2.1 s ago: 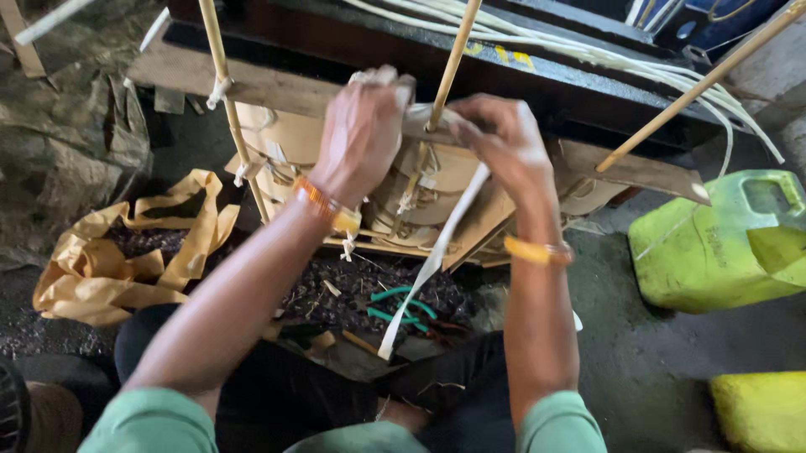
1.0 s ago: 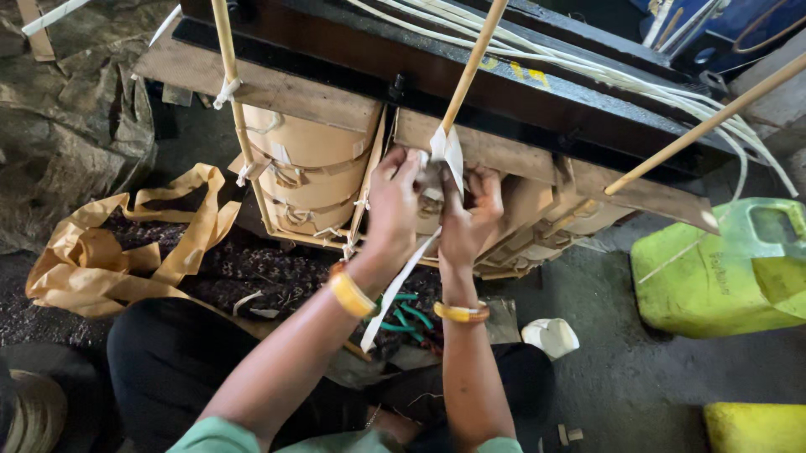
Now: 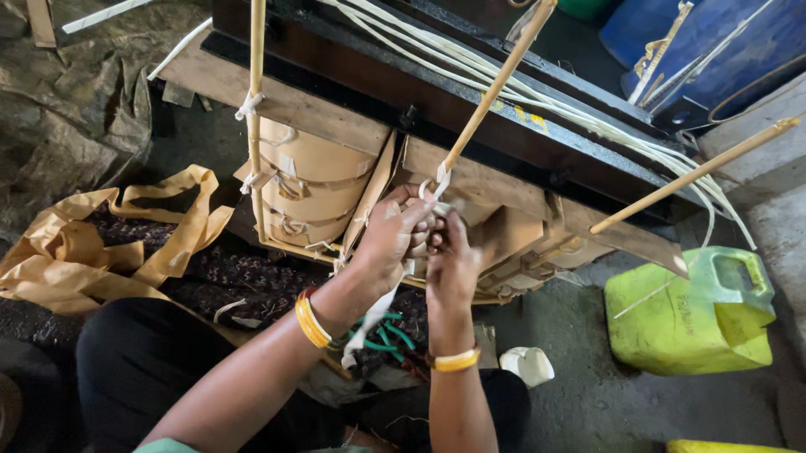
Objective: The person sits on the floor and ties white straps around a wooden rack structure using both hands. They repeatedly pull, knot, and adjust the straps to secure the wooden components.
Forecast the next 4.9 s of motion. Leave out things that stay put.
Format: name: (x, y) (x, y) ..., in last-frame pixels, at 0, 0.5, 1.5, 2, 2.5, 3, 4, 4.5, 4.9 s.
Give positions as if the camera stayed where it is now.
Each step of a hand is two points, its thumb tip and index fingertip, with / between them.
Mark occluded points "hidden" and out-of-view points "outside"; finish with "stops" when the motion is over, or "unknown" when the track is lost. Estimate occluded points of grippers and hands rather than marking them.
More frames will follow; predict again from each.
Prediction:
white cloth strap: (397, 279) (392, 289) (358, 292) (458, 234) (444, 217) (424, 251) (435, 203) (417, 197) (369, 318)
green-handled cutting pliers: (392, 327) (392, 327) (392, 327) (392, 327) (392, 327) (392, 327) hidden hidden (404, 359)
left hand: (430, 196)/(429, 203) (426, 197)/(427, 191) (409, 238)/(423, 210) (447, 223)/(446, 208) (433, 205)/(425, 181) (425, 225)/(431, 211) (444, 204)/(433, 199) (426, 198)/(425, 190) (418, 203)/(422, 182)
right hand: (452, 216)/(441, 213) (446, 199)/(440, 197) (467, 207)/(467, 202) (464, 211)/(448, 195) (453, 209)/(451, 206) (455, 213)/(457, 204) (385, 316)/(395, 289) (382, 347)/(379, 315) (407, 377)/(403, 356)

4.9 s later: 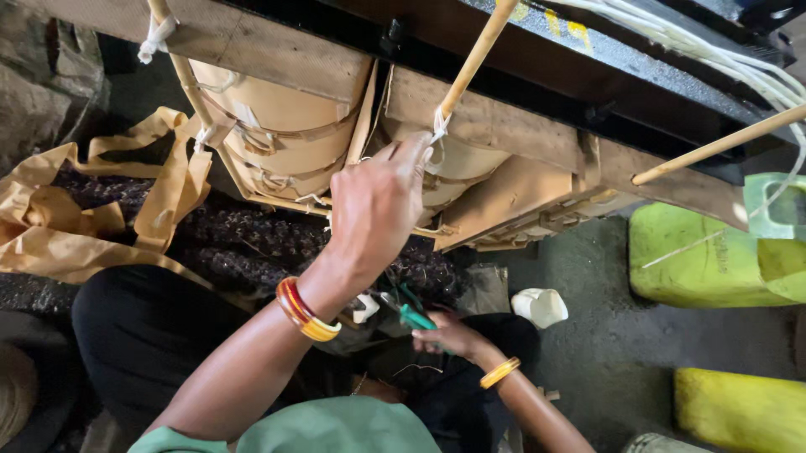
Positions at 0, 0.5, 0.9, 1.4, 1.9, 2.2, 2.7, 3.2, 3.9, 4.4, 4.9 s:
white cloth strap: (365, 306) (360, 303) (381, 310) (388, 299) (384, 293) (388, 275) (396, 323) (489, 332) (490, 289) (472, 276) (465, 270)
green-handled cutting pliers: (409, 311) (453, 313) (467, 237) (456, 200) (450, 189) (416, 284) (415, 302) stops
left hand: (419, 162)/(424, 133) (430, 158)/(434, 156) (443, 166)/(430, 163) (439, 189)/(426, 152) (438, 171)/(418, 153) (376, 211)/(381, 231) (394, 291)/(409, 295) (469, 233)/(474, 224) (496, 217)/(494, 203) stops
right hand: (414, 335)/(408, 312) (466, 332)/(441, 316) (462, 257)/(449, 257) (458, 221)/(458, 215) (457, 213)/(480, 216) (428, 304)/(434, 283) (393, 324)/(389, 293) (532, 250)/(535, 243) (516, 229)/(525, 217) (503, 239)/(507, 229) (516, 227)/(517, 224)

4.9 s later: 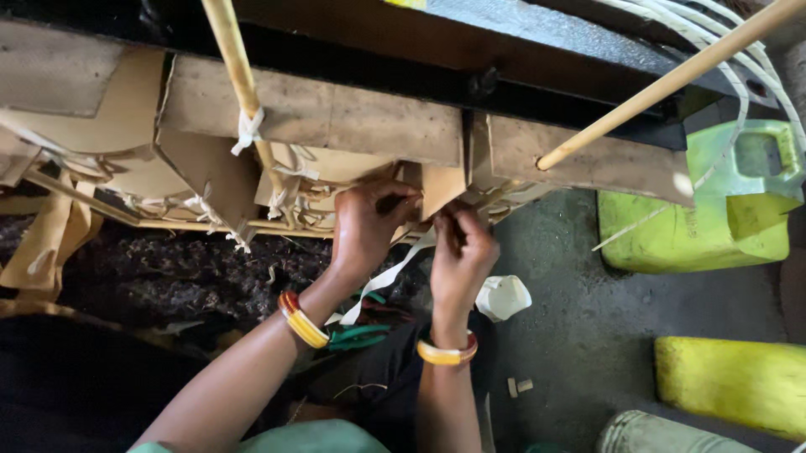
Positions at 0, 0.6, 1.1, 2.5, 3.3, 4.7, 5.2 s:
white cloth strap: (384, 277) (395, 260) (401, 248) (415, 252) (425, 237) (430, 289) (414, 292)
left hand: (414, 204)/(411, 193) (415, 209)/(414, 199) (413, 208)/(414, 194) (408, 238)/(407, 246) (411, 253)/(406, 244) (408, 303)/(417, 277) (403, 258)/(396, 237)
right hand: (442, 218)/(444, 214) (436, 219)/(439, 216) (430, 218)/(442, 208) (417, 266)/(414, 256) (424, 252)/(423, 253) (430, 280)/(422, 255) (445, 264)/(431, 250)

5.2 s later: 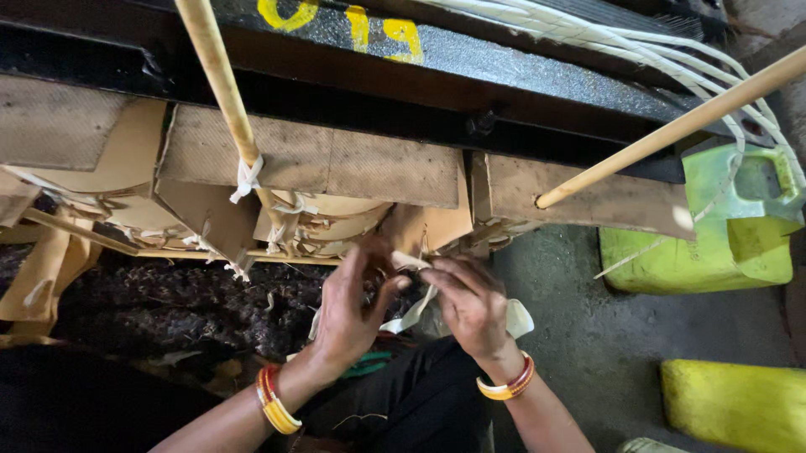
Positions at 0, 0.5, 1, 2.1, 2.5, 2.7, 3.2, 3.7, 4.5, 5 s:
white cloth strap: (413, 312) (417, 295) (411, 300) (439, 283) (318, 361) (328, 350) (315, 358) (369, 344) (366, 348) (349, 349)
green-handled cutting pliers: hidden hidden hidden (345, 357) (389, 356) (407, 355) (448, 353) (436, 297) (444, 272) (436, 287)
left hand: (401, 278)/(393, 257) (405, 282)/(406, 256) (392, 276)/(407, 261) (416, 297)/(421, 279) (436, 288)/(409, 262) (438, 280)/(409, 252) (408, 283)/(413, 268) (407, 267)/(416, 282) (405, 271)/(406, 283) (379, 283)/(382, 297)
right hand: (443, 281)/(429, 269) (436, 290)/(428, 283) (433, 298)/(427, 293) (425, 315)/(424, 315) (344, 371)/(342, 360) (334, 374)/(337, 351) (433, 351)/(432, 343) (424, 313)/(423, 286) (426, 294)/(426, 270) (421, 310)/(426, 297)

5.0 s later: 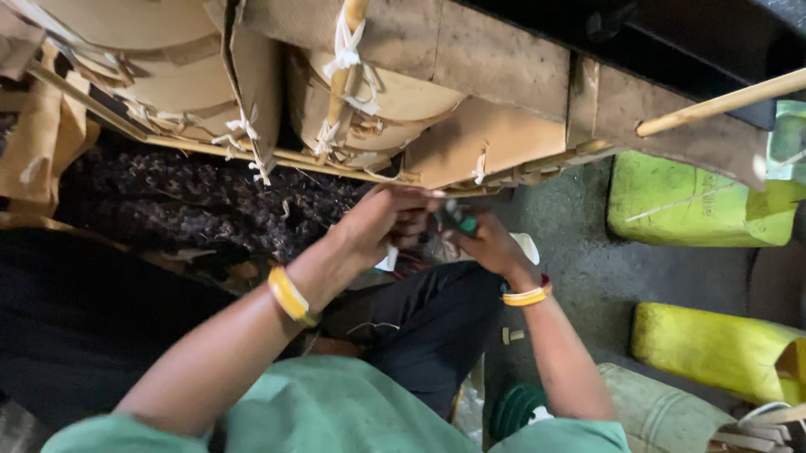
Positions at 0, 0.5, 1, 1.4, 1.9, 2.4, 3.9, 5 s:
white cloth strap: (389, 258) (381, 279) (354, 290) (349, 273) (366, 237) (372, 249) (407, 231) (343, 235)
green-handled cutting pliers: (456, 220) (432, 258) stops
left hand: (425, 196)/(427, 210) (381, 225)/(388, 213) (439, 218)/(447, 205) (433, 217)/(433, 214) (411, 183)/(410, 176) (418, 175)/(405, 173) (405, 205)/(413, 205) (407, 211)/(403, 201)
right hand: (447, 237)/(451, 225) (404, 244)/(397, 237) (418, 198)/(421, 186) (430, 196)/(419, 190) (400, 190)/(401, 198) (411, 204)/(406, 202) (418, 236)/(430, 218) (423, 206)/(421, 200)

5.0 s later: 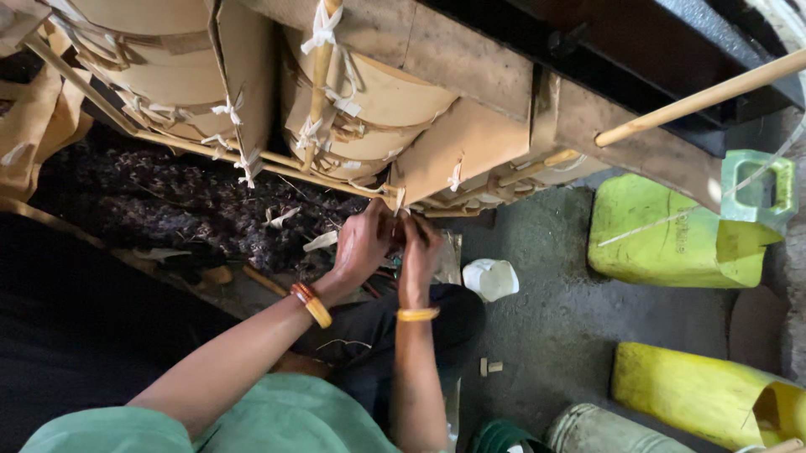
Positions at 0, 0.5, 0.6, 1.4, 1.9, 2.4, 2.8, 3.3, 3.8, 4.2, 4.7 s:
white cloth strap: (324, 240) (322, 237) (318, 242) (355, 265) (395, 219) (393, 253) (375, 267) (399, 250) (387, 255) (383, 259) (369, 283)
left hand: (390, 222)/(387, 212) (393, 225)/(392, 221) (392, 225)/(388, 219) (382, 218)/(381, 216) (397, 252)/(402, 240) (381, 225)/(384, 214) (390, 235)/(403, 209) (383, 212)/(387, 201) (376, 244)/(388, 229) (376, 240)/(386, 237) (389, 234)/(394, 228)
right hand: (406, 219)/(405, 214) (425, 228)/(413, 224) (412, 232)/(402, 231) (407, 233)/(409, 228) (411, 236)/(406, 219) (403, 231)/(403, 225) (401, 236)/(400, 233) (433, 249)/(430, 235) (391, 262)/(387, 253) (393, 249)/(390, 237) (383, 332)/(367, 319)

